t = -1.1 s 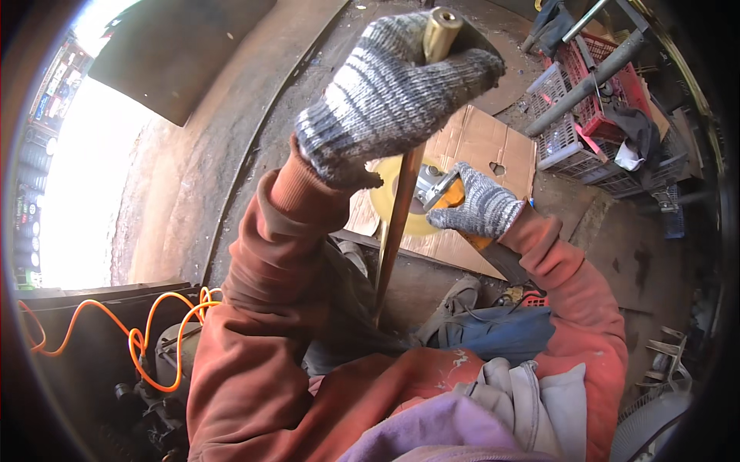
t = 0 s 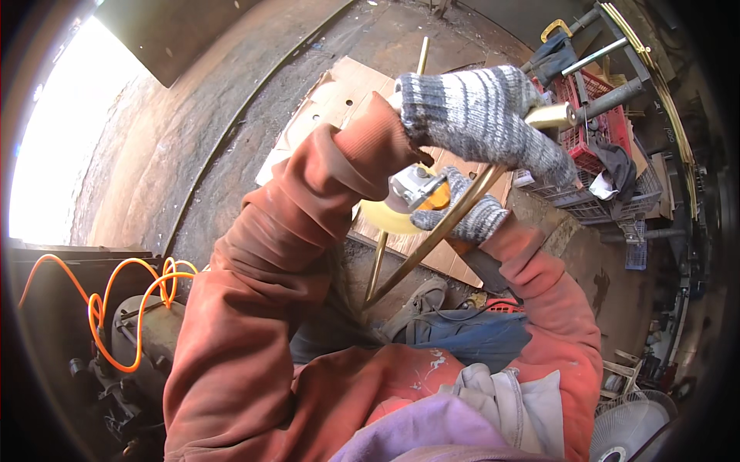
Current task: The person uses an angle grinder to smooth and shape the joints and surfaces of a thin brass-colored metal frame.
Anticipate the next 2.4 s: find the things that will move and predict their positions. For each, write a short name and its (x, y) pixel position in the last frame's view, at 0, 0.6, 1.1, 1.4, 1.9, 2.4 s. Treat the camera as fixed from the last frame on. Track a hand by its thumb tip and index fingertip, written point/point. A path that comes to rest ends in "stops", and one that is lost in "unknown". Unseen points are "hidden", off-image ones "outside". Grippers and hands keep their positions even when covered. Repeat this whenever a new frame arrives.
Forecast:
brass-colored metal frame: (457, 214) (482, 87) (535, 116) (535, 109) stops
yellow angle grinder: (425, 193) (596, 261) (457, 209) (438, 179) (438, 165) (450, 163)
left hand: (535, 167)/(525, 152) outside/(478, 5) (571, 70)/(540, 69) (569, 73)/(541, 67) (569, 74)/(539, 72) (568, 77)/(539, 73)
right hand: (419, 220)/(423, 191) (599, 255)/(610, 231) (449, 244)/(478, 191) (431, 208)/(459, 159) (429, 194)/(460, 148) (436, 190)/(466, 155)

